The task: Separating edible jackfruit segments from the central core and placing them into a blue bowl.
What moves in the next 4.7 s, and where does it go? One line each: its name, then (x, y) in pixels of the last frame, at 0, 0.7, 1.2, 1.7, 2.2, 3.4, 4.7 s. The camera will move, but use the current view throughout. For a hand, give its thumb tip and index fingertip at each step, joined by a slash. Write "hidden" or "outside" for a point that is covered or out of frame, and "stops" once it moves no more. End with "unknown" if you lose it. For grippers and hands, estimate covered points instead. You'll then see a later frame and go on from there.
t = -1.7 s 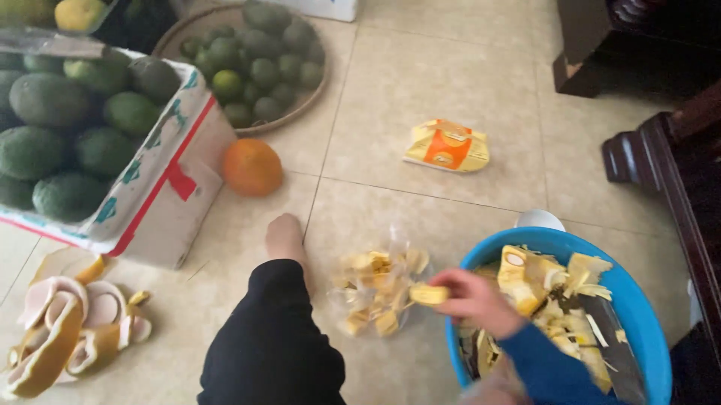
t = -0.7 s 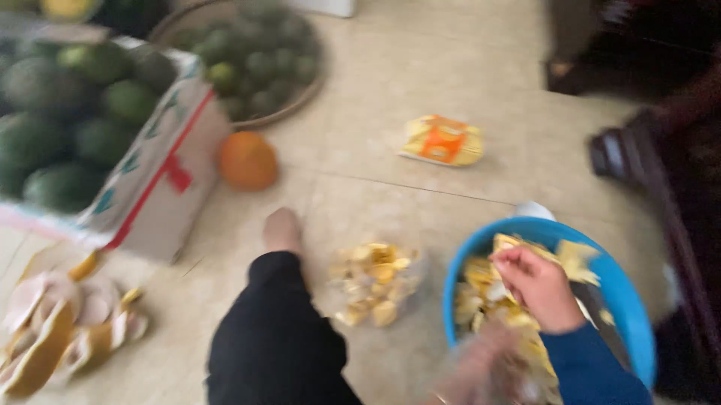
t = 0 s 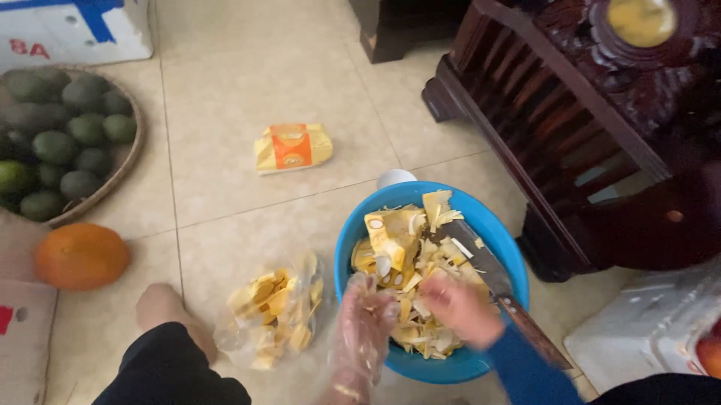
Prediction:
thick yellow jackfruit segment: hidden (449, 261) (486, 297) (483, 271) (448, 233) (446, 247) (452, 254)
left hand: (362, 279)/(376, 282) (407, 283)/(417, 288) (481, 321)/(475, 264) (483, 302)/(472, 255) (429, 253)/(411, 205) (449, 270)/(431, 229) (447, 278)/(441, 226)
right hand: (432, 316)/(416, 292) (455, 277)/(445, 246) (535, 304)/(525, 275) (475, 301)/(494, 268) (461, 247)/(466, 238) (464, 270)/(458, 255) (483, 261)/(477, 255)

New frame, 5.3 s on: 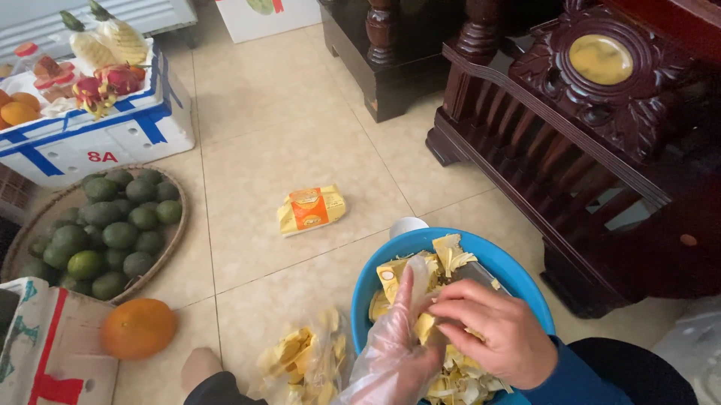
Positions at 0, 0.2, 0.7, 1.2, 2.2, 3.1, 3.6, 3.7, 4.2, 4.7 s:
thick yellow jackfruit segment: (426, 326) (426, 327) (421, 324) (424, 326) (416, 311) (423, 328) (427, 332) (427, 332) (414, 323) (429, 332)
left hand: (438, 332)/(409, 269) (435, 341)/(407, 264) (436, 330)/(395, 264) (437, 333)/(397, 264) (425, 330)/(385, 263) (419, 347)/(408, 267) (415, 352)/(418, 268) (419, 350)/(417, 270) (372, 265)/(392, 296) (410, 313)/(394, 276)
right hand: (441, 322)/(432, 310) (440, 324)/(431, 314) (437, 322)/(435, 313) (440, 321)/(435, 314) (469, 292)/(457, 270) (437, 334)/(431, 323) (440, 334)/(440, 332) (443, 326)/(445, 333) (486, 295)/(481, 292) (465, 297)/(463, 295)

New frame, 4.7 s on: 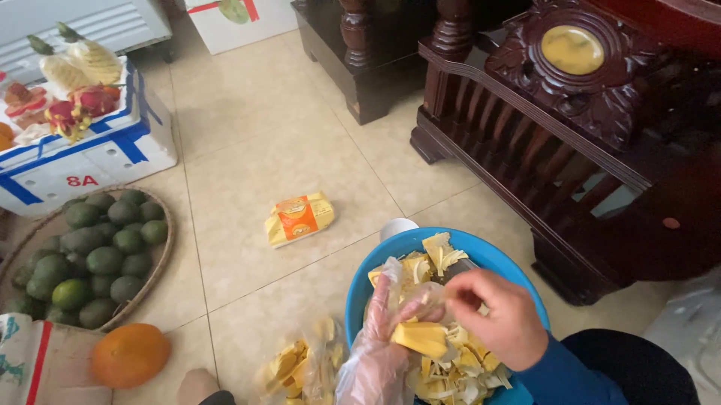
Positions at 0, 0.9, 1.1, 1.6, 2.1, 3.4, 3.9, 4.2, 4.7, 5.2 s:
thick yellow jackfruit segment: (420, 337) (395, 321) (396, 318) (433, 306) (432, 320) (452, 266) (308, 342) (300, 351) hidden hidden
left hand: (399, 319)/(383, 282) (404, 346)/(378, 273) (394, 328)/(389, 291) (412, 343)/(407, 275) (436, 341)/(430, 306) (437, 352)/(410, 314) unknown
right hand: (452, 300)/(450, 298) (472, 312)/(470, 312) (456, 315)/(464, 314) (448, 315)/(431, 289) (442, 310)/(438, 307) (466, 281)/(458, 258) (313, 348)/(307, 336) (313, 371)/(296, 359) (391, 333)/(392, 328) (440, 348)/(444, 350)

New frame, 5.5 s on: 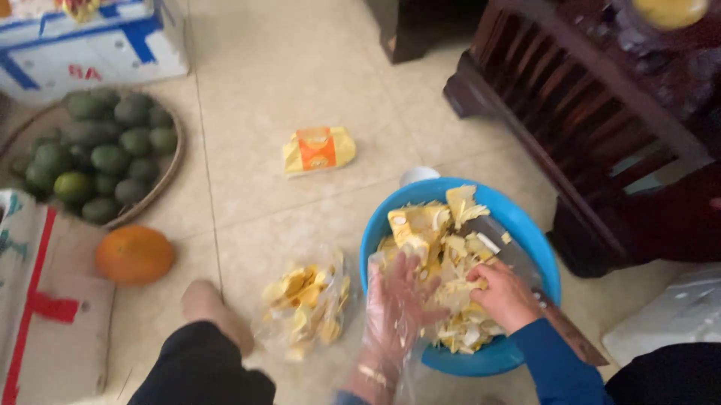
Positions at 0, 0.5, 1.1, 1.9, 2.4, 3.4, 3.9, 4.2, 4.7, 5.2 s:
small pale jackfruit piece: hidden hidden hidden hidden hidden hidden hidden hidden (469, 296) (487, 279)
left hand: (370, 267)/(404, 248) (349, 262)/(383, 238) (373, 261)/(411, 238) (350, 257)/(385, 227) (334, 250)/(338, 230) (375, 254)/(344, 240) (379, 263)/(355, 248) (372, 242)/(374, 236) (353, 243)/(383, 259) (402, 262)/(404, 255)
right hand: (476, 291)/(471, 283) (441, 320)/(446, 324) (464, 272)/(461, 273) (425, 322)/(425, 316) (479, 278)/(481, 283) (439, 290)/(443, 288) (471, 271)/(466, 248) (464, 322)/(456, 315) (470, 300)/(471, 287) (490, 279)/(482, 269)

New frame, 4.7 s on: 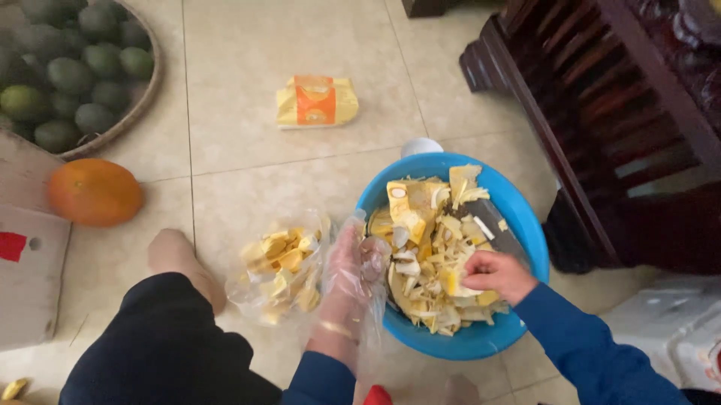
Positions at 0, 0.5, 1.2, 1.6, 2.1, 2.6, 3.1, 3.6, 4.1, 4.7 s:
small pale jackfruit piece: (457, 280) (483, 267) hidden hidden hidden hidden hidden hidden hidden hidden
left hand: (350, 213)/(379, 234) (407, 241)/(406, 233) (342, 230)/(319, 224) (393, 239)/(395, 238) (395, 236)/(393, 244) (427, 257)/(421, 256) (421, 252)/(417, 257) (428, 260)/(426, 259) (438, 266)/(435, 266) (440, 270)/(431, 264)
right hand: (458, 285)/(460, 271) (486, 268)/(479, 256) (415, 269)/(414, 264) (448, 263)/(442, 254) (463, 264)/(460, 251) (443, 261)/(446, 241) (434, 277)/(432, 260) (438, 276)/(440, 267) (442, 276)/(446, 268) (444, 278)/(442, 267)

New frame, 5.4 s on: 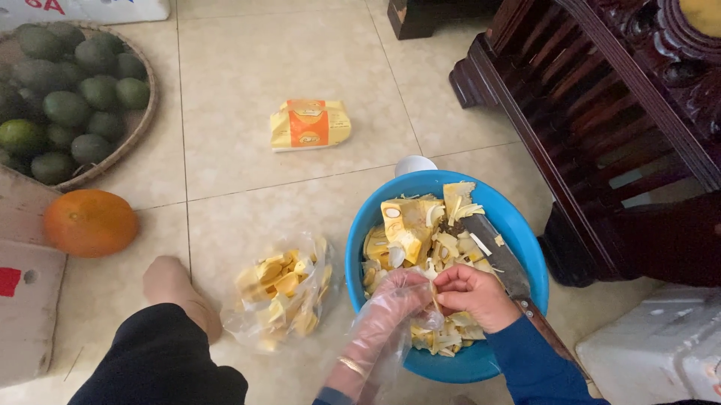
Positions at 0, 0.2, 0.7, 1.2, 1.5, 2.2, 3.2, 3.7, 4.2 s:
thin jackfruit piece with white fibers: (434, 292) (435, 294) (435, 298) (431, 295) (432, 297) (434, 290) (487, 213) hidden hidden
left hand: (431, 292)/(425, 283) (433, 296)/(425, 289) (433, 298)/(425, 290) (428, 290)/(420, 288) (430, 295)/(422, 289) (430, 300)/(420, 285) (410, 291)/(408, 278) (404, 259)/(412, 258) (406, 297)/(411, 295)
right hand: (437, 298)/(436, 285) (438, 299)/(438, 288) (442, 301)/(434, 289) (436, 301)/(430, 285) (436, 303)/(431, 288) (442, 298)/(430, 281) (490, 212)/(496, 207) (462, 230)/(458, 218) (437, 303)/(423, 281)

